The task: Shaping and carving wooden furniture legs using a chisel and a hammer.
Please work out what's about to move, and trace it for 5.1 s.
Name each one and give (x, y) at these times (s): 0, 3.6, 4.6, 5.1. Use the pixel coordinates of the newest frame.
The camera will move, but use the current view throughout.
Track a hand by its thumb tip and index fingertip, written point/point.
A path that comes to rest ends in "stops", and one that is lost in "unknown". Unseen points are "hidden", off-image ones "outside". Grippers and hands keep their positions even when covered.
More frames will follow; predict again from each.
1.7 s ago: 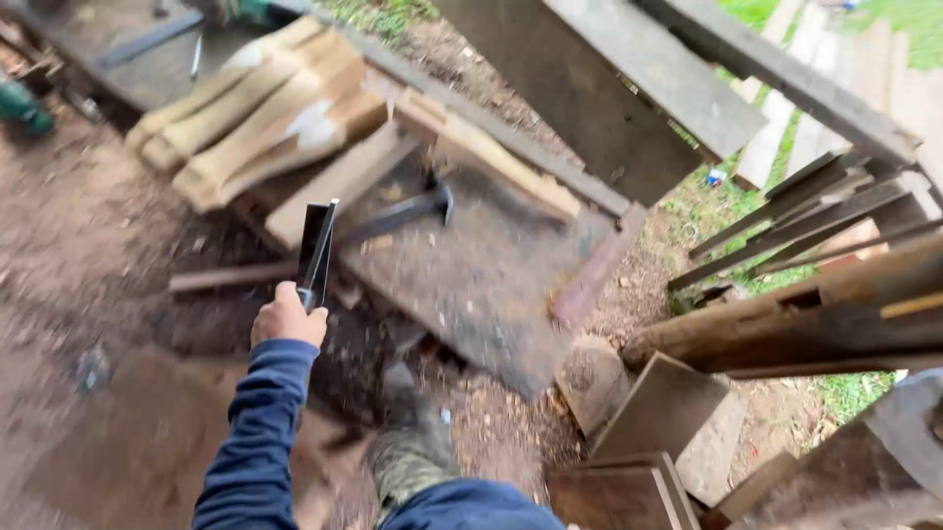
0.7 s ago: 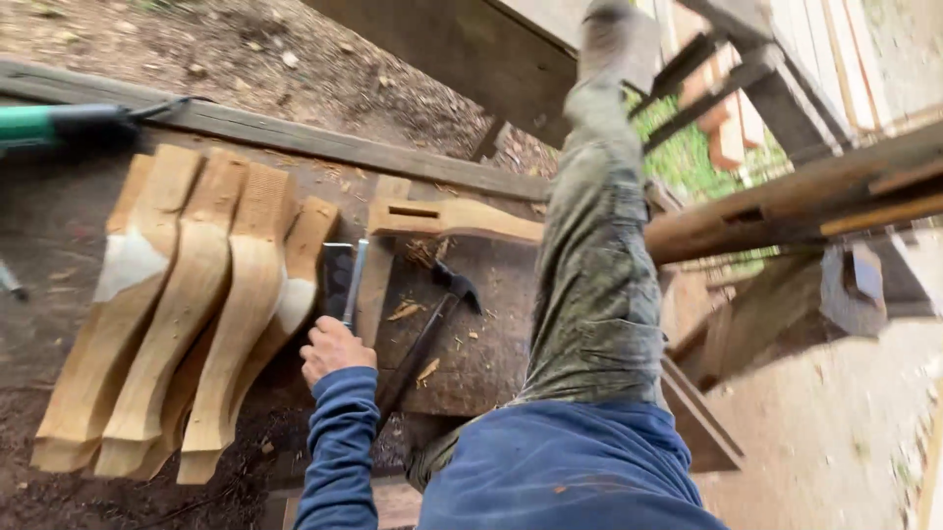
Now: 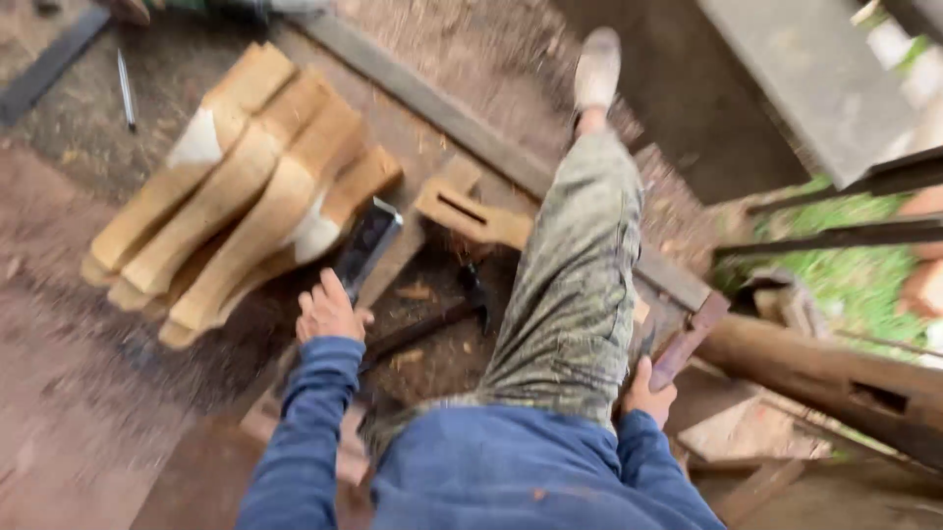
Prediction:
wide chisel with red band: (351, 272) (349, 325) (370, 327) (383, 330)
narrow chisel with dark handle: (371, 258) (366, 320) (376, 338) (364, 330)
curved wooden leg with clean mortise: (494, 224) (494, 224) (495, 254) (495, 263)
left hand: (370, 316)/(328, 276) (368, 362)/(322, 328) (392, 361)/(348, 344) (389, 369)/(360, 351)

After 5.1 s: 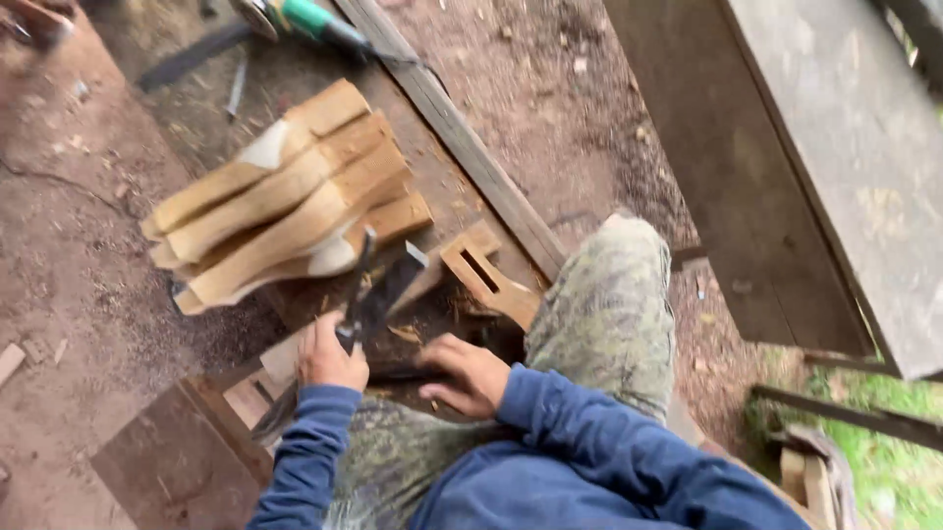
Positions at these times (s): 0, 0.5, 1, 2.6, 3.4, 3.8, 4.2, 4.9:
wide chisel with red band: (371, 309) (580, 236) (597, 242) (431, 342) (458, 280) (442, 284) (423, 303) (446, 304)
narrow chisel with dark handle: (354, 302) (430, 174) (433, 159) (448, 167) stops
claw hammer: (398, 374) (398, 374) (398, 374) (398, 374) (419, 387) (385, 457) (327, 447) (394, 394)
left hand: (360, 348)/(342, 320) (479, 193)/(456, 197) (455, 175)/(425, 172) (370, 471)/(366, 464) (408, 395)/(410, 365) (390, 495)/(377, 466) (355, 468)/(311, 426) (414, 454)/(380, 427)
right hand: (427, 399)/(422, 371) (550, 310)/(554, 291) (576, 309)/(579, 297) (403, 448)/(392, 447) (429, 313)/(435, 283) (424, 329)/(424, 296) (431, 339)/(410, 302) (450, 343)/(436, 311)

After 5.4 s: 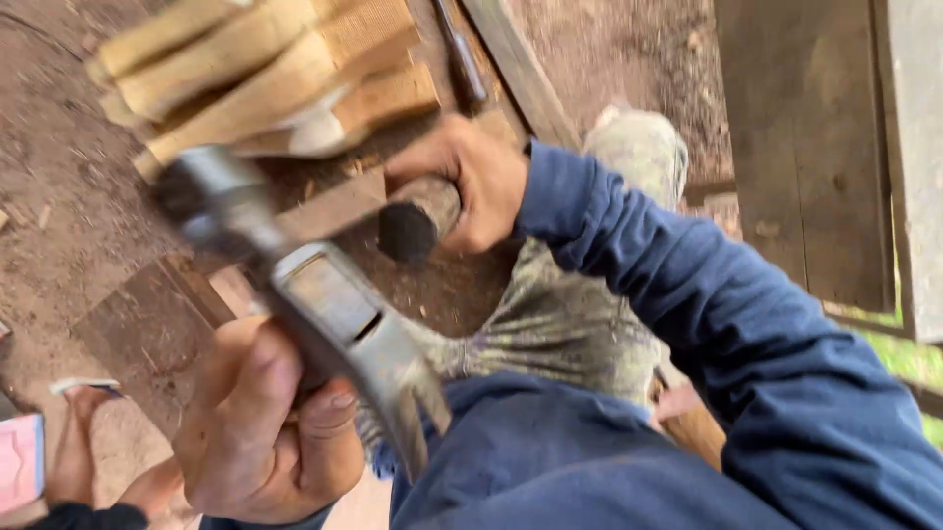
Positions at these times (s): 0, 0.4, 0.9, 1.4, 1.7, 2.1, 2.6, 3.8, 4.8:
wide chisel with red band: (421, 215) (440, 217) (450, 247) (605, 158) (471, 233) (398, 315) (408, 325) (432, 233) (432, 233)
claw hammer: (312, 309) (318, 295) (366, 328) (364, 311) (371, 292) (379, 270) stops
curved wooden leg with clean mortise: (497, 194) (497, 194) (497, 194) (497, 194) (497, 194) (497, 194) (552, 144) (538, 120) (453, 130)
left hand: (344, 362)/(289, 322) (346, 358)/(284, 296) (375, 355)/(342, 302) (409, 295)/(404, 258) (428, 274)/(423, 255) (408, 323)/(406, 298) (416, 335)/(404, 320) (527, 275)/(483, 229) unknown
right hand: (426, 243)/(402, 211) (432, 251)/(430, 215) (446, 262)/(431, 236) (530, 186)/(557, 170) (439, 346)/(424, 336) (486, 266)/(504, 194) (544, 137)/(554, 110) (552, 102)/(567, 75) (438, 136)/(439, 70)

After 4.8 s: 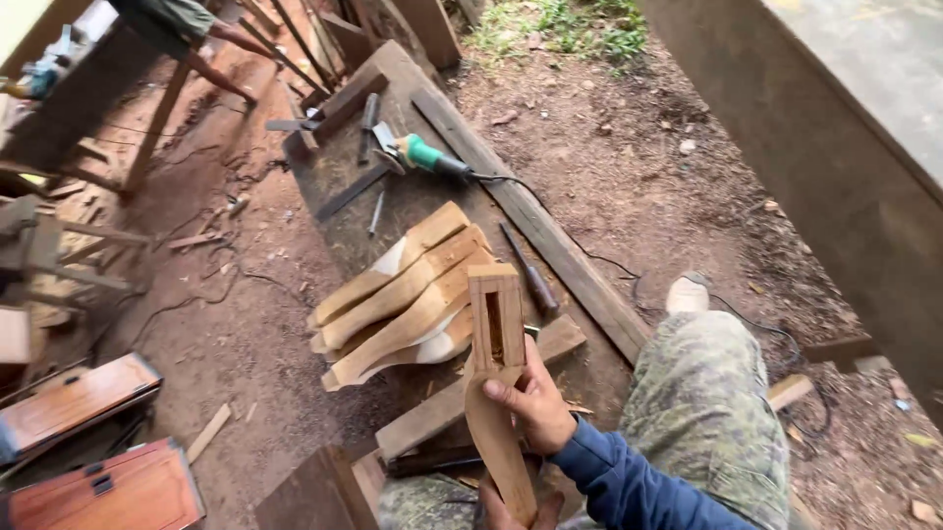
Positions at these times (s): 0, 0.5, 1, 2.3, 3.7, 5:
wide chisel with red band: (510, 430) (510, 430) (510, 430) (510, 430) (510, 430) (487, 429)
curved wooden leg with clean mortise: (495, 390) (481, 392) (447, 376) (372, 226) stops
curved wooden leg with white patch: (387, 268) (387, 268) (387, 268) (387, 268) (386, 209) (429, 396)
right hand: (490, 386)/(497, 326) (481, 387)/(475, 351) (507, 357)/(516, 324) (600, 314)/(629, 309) (600, 317)/(632, 319) (448, 412)/(458, 371)

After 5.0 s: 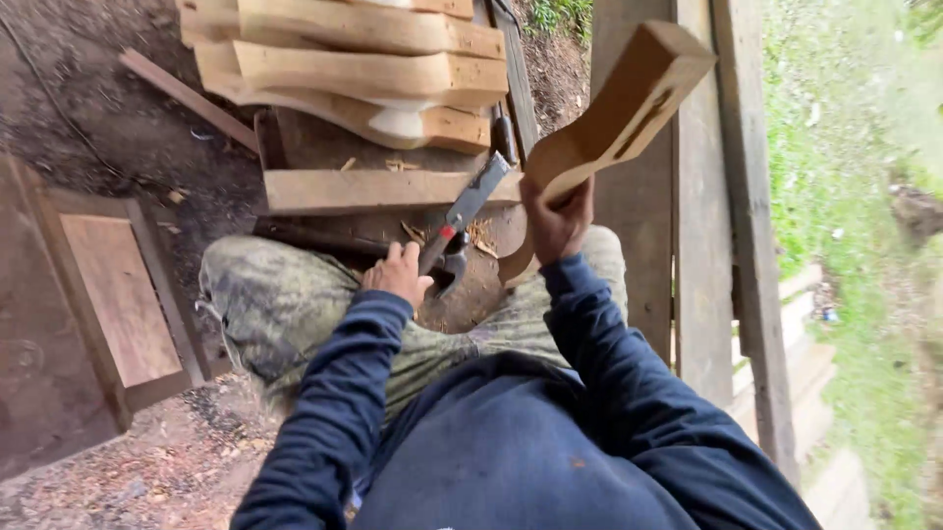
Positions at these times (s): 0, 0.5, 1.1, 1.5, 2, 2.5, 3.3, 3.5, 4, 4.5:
wide chisel with red band: (448, 231) (448, 207) (442, 207) (420, 212) (411, 231) (439, 248) (441, 239) (434, 239) (416, 212) (483, 265)
narrow chisel with dark handle: (504, 130) (504, 130) (504, 130) (504, 130) (504, 130) (504, 130) (556, 134) (597, 137) (688, 150) (595, 150)
curved wooden leg with white patch: (582, 155) (543, 209) (539, 226) (537, 225) (635, 226) stops
left hand: (432, 280)/(411, 252) (420, 257)/(410, 231) (419, 252)/(406, 223) (404, 257)/(388, 226) (396, 291)/(380, 262) (397, 315)/(379, 275) (398, 286)/(400, 244) (398, 293)/(393, 248) (373, 265)/(373, 220) (457, 322)/(444, 292)
right hand: (525, 185)/(561, 157) (522, 255)/(550, 243) (497, 267)/(527, 265) (490, 260)/(518, 259) (522, 268)/(575, 224) (539, 286)/(542, 255) (535, 180)/(540, 166) (575, 174)/(584, 159) (638, 199)/(667, 182) (566, 191)/(574, 169)

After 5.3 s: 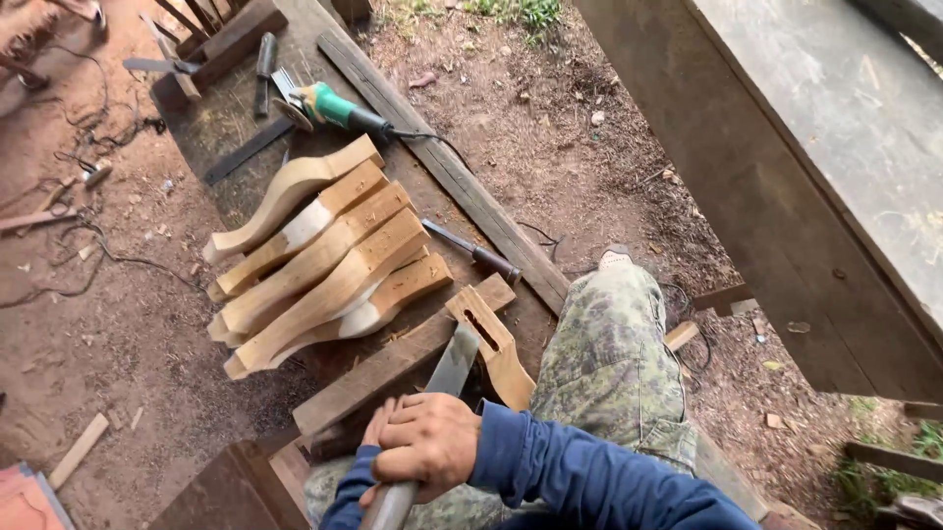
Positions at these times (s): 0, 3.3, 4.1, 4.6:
wide chisel with red band: (430, 412) (448, 355) (457, 377) (458, 369)
claw hammer: hidden hidden (274, 497) (418, 420)
right hand: (383, 507)/(393, 474) (419, 378)/(438, 359) (435, 417)/(443, 390) (442, 410)/(445, 383)

